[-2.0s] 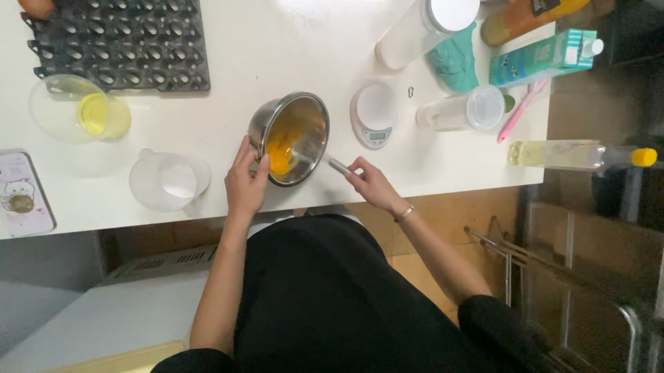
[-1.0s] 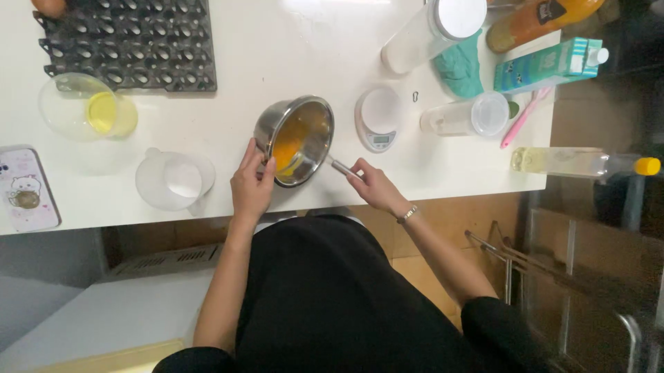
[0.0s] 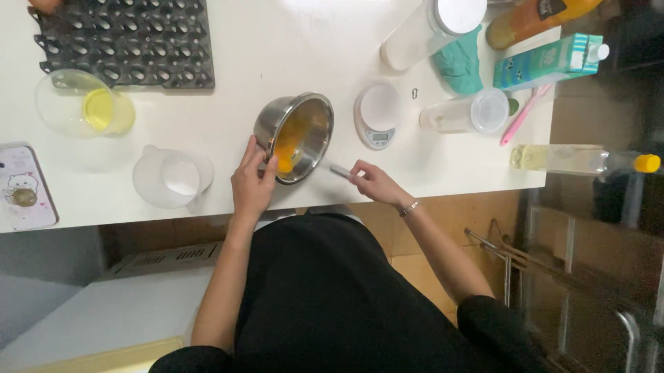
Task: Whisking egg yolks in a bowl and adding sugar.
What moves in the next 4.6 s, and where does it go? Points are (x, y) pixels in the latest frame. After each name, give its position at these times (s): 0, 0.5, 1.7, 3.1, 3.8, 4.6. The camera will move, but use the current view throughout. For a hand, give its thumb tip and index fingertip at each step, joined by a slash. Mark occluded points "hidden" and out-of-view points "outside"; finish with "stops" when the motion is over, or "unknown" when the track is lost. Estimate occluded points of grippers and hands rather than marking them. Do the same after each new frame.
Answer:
stainless steel mixing bowl: (294, 138) (295, 141) (294, 137) (290, 137) (272, 139) (276, 112)
metal whisk: (328, 166) (326, 168) (334, 147) (321, 171) (357, 94) (357, 94)
white digital kitchen scale: (378, 115) (378, 115) (378, 115) (378, 115) (378, 115) (329, 98)
left hand: (277, 159)/(272, 159) (273, 156)/(269, 158) (271, 155)/(267, 158) (265, 155)/(263, 158) (233, 171)/(244, 162) (234, 147)/(245, 138)
right hand: (350, 180)/(353, 184) (347, 181)/(348, 187) (353, 164)/(358, 163) (349, 175)/(355, 177) (364, 130)/(369, 115) (327, 109)/(351, 81)

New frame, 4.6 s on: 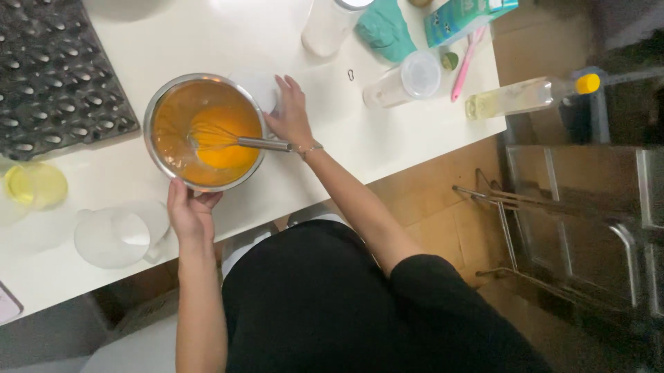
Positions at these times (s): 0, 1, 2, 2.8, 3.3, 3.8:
stainless steel mixing bowl: (204, 133) (255, 79) stops
translucent plastic measuring jug: (120, 234) (120, 234) (151, 194) (167, 104) (172, 93) (169, 100)
left hand: (177, 179)/(187, 166) (225, 145)/(232, 144) (181, 220)/(155, 241) (204, 141)/(182, 147) (210, 132)/(191, 136) (207, 135)/(185, 139)
right hand: (265, 113)/(279, 78) (272, 131)/(280, 140) (287, 170)/(288, 170) (308, 178)/(309, 177) stops

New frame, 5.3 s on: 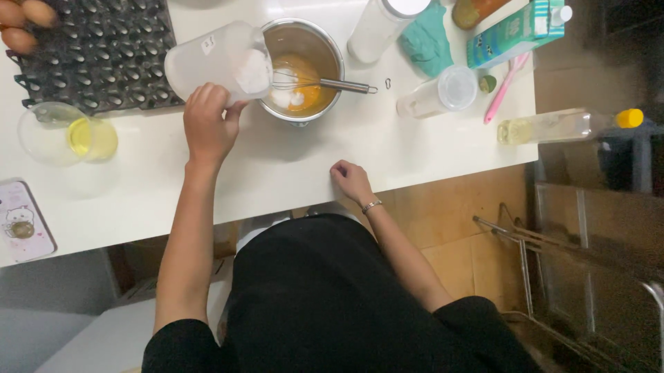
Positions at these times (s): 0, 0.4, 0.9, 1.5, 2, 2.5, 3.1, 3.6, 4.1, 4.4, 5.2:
metal whisk: (323, 82) (323, 82) (323, 82) (323, 82) (323, 82) (323, 82) (323, 82) (323, 82) (323, 82) (323, 82) (333, 90)
translucent plastic measuring jug: (220, 66) (219, 67) (223, 65) (221, 63) (220, 66) (220, 69) (219, 63) (219, 65) (165, 131) (136, 151) (132, 144)
left hand: (246, 103)/(225, 104) (245, 106)/(227, 106) (244, 105)/(236, 104) (242, 106)/(234, 104) (247, 104)/(232, 104) (239, 110)/(234, 107) (248, 103)/(231, 103) (247, 104)/(227, 105) (186, 157)/(170, 167) (172, 179)/(151, 183) (268, 110)/(272, 115)
right hand: (332, 170)/(333, 170) (332, 170)/(333, 170) (333, 169)/(333, 169) (333, 168)/(334, 168) (332, 169)/(333, 170) (332, 169)/(333, 170) (332, 169)/(333, 169) (332, 169)/(333, 169) (353, 136)/(350, 132) (377, 77)/(366, 74) (342, 98)/(343, 94)

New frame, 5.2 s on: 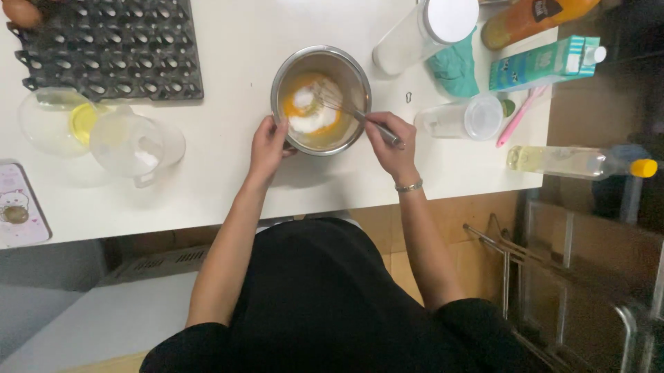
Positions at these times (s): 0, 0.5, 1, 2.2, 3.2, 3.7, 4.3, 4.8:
stainless steel mixing bowl: (321, 100) (311, 142) (312, 160) (322, 168) (324, 194) (325, 193) (326, 193) (326, 200)
metal whisk: (359, 116) (360, 163) (360, 185) (382, 170) (386, 193) (365, 193) (377, 194) (387, 207)
left hand: (284, 121)/(287, 125) (274, 171)/(281, 169) (272, 186)/(283, 183) (276, 187)/(289, 186) (267, 178)/(274, 194) (265, 178)/(272, 193) (263, 178)/(271, 198) (262, 178)/(270, 201)
right hand: (367, 125)/(368, 121) (370, 170)/(370, 167) (371, 189)/(370, 186) (395, 178)/(392, 178) (400, 193)/(396, 194) (400, 198)/(398, 199) (405, 200)/(405, 202) (409, 196)/(408, 200)

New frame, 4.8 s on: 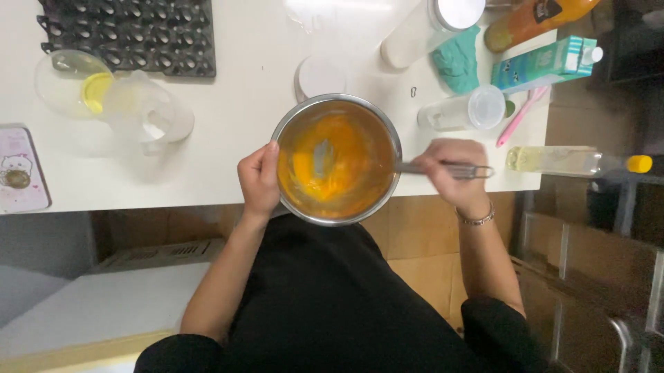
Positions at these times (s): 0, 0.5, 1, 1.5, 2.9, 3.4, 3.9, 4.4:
metal whisk: (396, 167) (378, 173) (395, 146) (382, 180) (383, 178) (411, 138) (380, 180) (420, 150)
left hand: (272, 142)/(278, 167) (275, 142)/(281, 166) (272, 140)/(280, 165) (272, 140)/(283, 164) (271, 138)/(286, 159) (269, 140)/(286, 155) (266, 140)/(284, 157) (271, 140)/(284, 164)
right hand: (417, 159)/(416, 164) (403, 167)/(404, 168) (411, 154)/(411, 153) (412, 164)/(415, 165) (415, 164)/(420, 161) (425, 148)/(428, 150) (413, 165)/(416, 167) (437, 154)/(438, 158)

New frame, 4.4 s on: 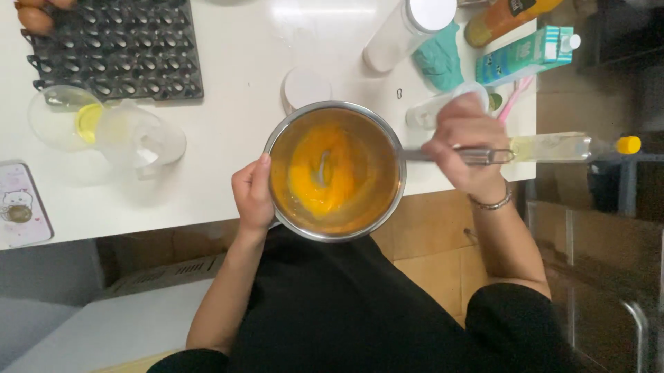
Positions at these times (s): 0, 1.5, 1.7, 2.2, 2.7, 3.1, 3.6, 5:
stainless steel mixing bowl: (334, 171) (347, 153) (349, 153) (344, 160) (350, 162) (341, 155) stops
metal whisk: (405, 155) (395, 149) (400, 146) (390, 181) (415, 138) (416, 143) (384, 157) (413, 132)
left hand: (262, 157)/(277, 179) (295, 203)/(308, 189) (296, 204)/(310, 191) (292, 205)/(306, 193) (297, 205)/(310, 194) (290, 200)/(303, 189) stops
right hand: (421, 159)/(423, 162) (424, 163)/(425, 159) (427, 162)/(430, 159) (422, 163)/(426, 163) (431, 142)/(432, 145) (430, 141)/(432, 145) (418, 155)/(422, 156) (427, 141)/(432, 145)

